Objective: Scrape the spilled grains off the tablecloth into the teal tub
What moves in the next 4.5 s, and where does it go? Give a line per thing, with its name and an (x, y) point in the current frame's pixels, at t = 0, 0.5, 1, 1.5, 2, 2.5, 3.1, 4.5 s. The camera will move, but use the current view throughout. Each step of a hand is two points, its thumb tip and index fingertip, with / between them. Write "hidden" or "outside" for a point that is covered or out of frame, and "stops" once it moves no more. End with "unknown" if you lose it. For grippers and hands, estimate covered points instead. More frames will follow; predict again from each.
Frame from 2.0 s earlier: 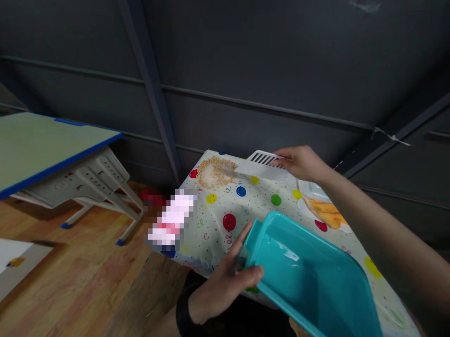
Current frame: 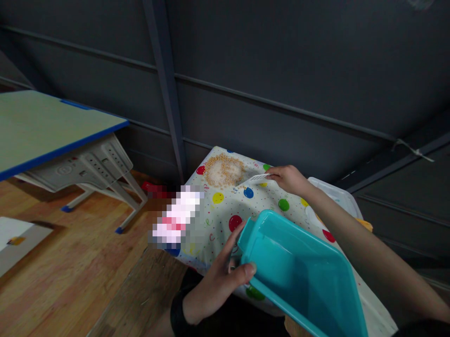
teal plastic tub: (302, 275) (303, 278) (303, 280) (306, 293) (300, 290) (300, 293) (302, 301) (313, 316)
white slotted scraper: (253, 181) (248, 180) (250, 188) (249, 186) (253, 198) (262, 191) (262, 202) (259, 186)
left hand: (251, 267)/(247, 224) (253, 268)/(247, 224) (252, 267)/(247, 224) (248, 282)/(242, 235) (245, 277)/(237, 232) (246, 276)/(238, 233) (249, 282)/(239, 233) (245, 291)/(240, 248)
right hand: (269, 176)/(263, 178) (261, 176)/(256, 178) (267, 182)/(260, 185) (265, 181)/(259, 184) (270, 189)/(262, 192) (276, 186)/(269, 187) (269, 196)/(268, 197) (277, 186)/(269, 185)

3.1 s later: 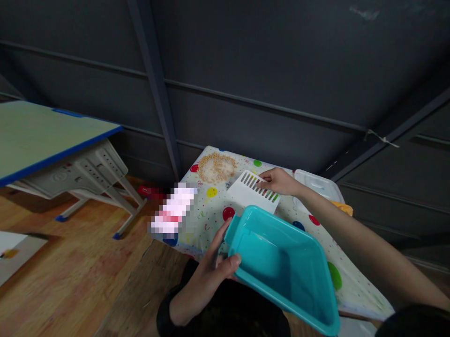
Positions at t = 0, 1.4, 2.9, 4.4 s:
teal plastic tub: (282, 266) (292, 278) outside (270, 313)
white slotted scraper: (252, 193) (249, 179) (268, 198) (278, 215)
left hand: (237, 254)/(229, 219) (235, 264)/(231, 232) outside/(255, 314) (241, 336)/(237, 282)
right hand: (257, 187)/(257, 188) (265, 178)/(258, 178) (288, 196)/(280, 195) (298, 215)/(292, 215)

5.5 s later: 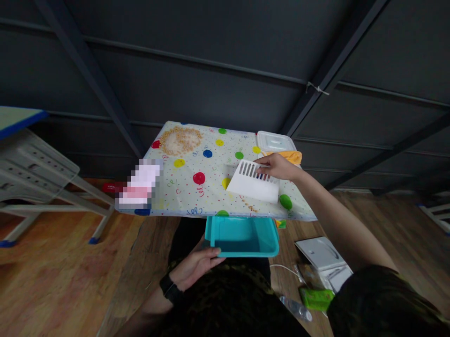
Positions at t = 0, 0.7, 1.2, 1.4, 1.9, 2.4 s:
white slotted scraper: (254, 183) (254, 193) (253, 201) (253, 205) (241, 175) (244, 209)
right hand: (258, 171)/(251, 169) (257, 181)/(247, 176) (258, 191)/(247, 185) (259, 195)/(249, 189) (254, 174)/(244, 165) (265, 218)/(247, 208)

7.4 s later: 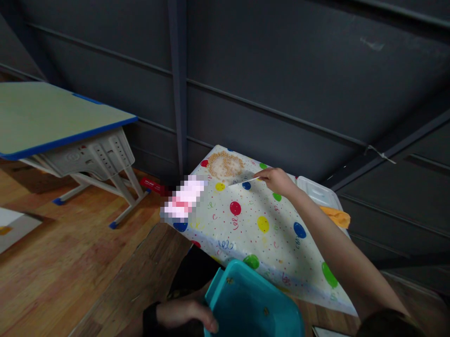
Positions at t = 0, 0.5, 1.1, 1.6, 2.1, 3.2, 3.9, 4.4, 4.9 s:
white slotted scraper: (243, 182) (251, 186) (264, 193) (256, 200) (256, 207) (260, 221) (272, 260) (270, 267) (272, 266)
left hand: (214, 331)/(223, 318) (227, 301)/(238, 281) (226, 297)/(228, 260) (224, 295)/(230, 269) (217, 296)/(228, 286) (216, 297)/(225, 276) (215, 296)/(225, 279) (217, 296)/(223, 275) (216, 296)/(225, 279)
right hand: (262, 178)/(252, 178) (268, 185)/(259, 184) (283, 197)/(270, 180) (277, 212)/(263, 195) (280, 217)/(262, 202) (290, 232)/(267, 216) (305, 269)/(278, 253) (310, 283)/(280, 264) (310, 280)/(283, 261)

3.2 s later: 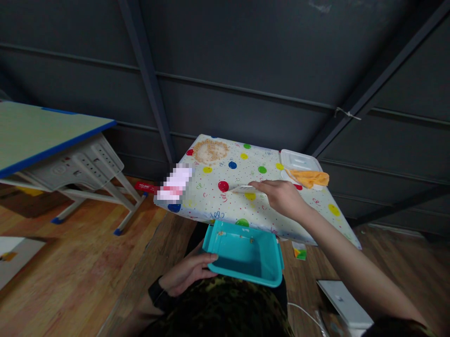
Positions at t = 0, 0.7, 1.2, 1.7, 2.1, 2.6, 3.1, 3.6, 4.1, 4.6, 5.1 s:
white slotted scraper: (244, 189) (256, 215) (254, 220) (254, 218) (256, 212) (232, 155) (216, 152) (220, 157) (221, 158) (218, 157) (226, 160)
left hand: (215, 255)/(222, 242) (214, 256)/(223, 244) (215, 255)/(221, 242) (215, 256)/(223, 244) (214, 256)/(223, 247) (212, 248)/(225, 242) (212, 250)/(223, 235) (212, 253)/(219, 231) (212, 254)/(221, 234) stops
right hand: (271, 193)/(250, 184) (283, 215)/(259, 208) (287, 225)/(261, 216) (286, 222)/(262, 212) (286, 214)/(264, 207) (244, 151)/(239, 150) (230, 149)/(224, 148) (234, 150)/(229, 153) (235, 152)/(228, 156) (234, 150)/(225, 153) (242, 154)/(231, 158)

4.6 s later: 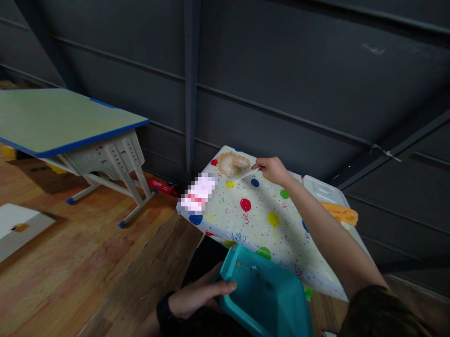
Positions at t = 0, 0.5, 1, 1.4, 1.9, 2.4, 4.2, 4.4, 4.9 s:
teal plastic tub: (266, 295) (266, 294) (265, 293) (265, 290) (267, 299) (262, 294) (276, 299) (282, 304) (283, 306)
white slotted scraper: (244, 174) (251, 178) (259, 165) (262, 167) (306, 199) (287, 198) (252, 175) (254, 181) (266, 191)
left hand: (233, 285)/(240, 261) (231, 285)/(239, 262) (232, 284)/(238, 260) (231, 281)/(236, 256) (232, 281)/(238, 262) (228, 279)/(236, 258) (240, 305)/(250, 266) (246, 316)/(260, 279) (247, 305)/(259, 283)
right hand: (262, 170)/(252, 171) (269, 175)/(257, 177) (280, 162)/(272, 161) (278, 167)/(271, 165) (319, 190)/(317, 190) (295, 193)/(294, 193) (269, 173)/(262, 172) (267, 179)/(260, 178) (282, 188)/(272, 187)

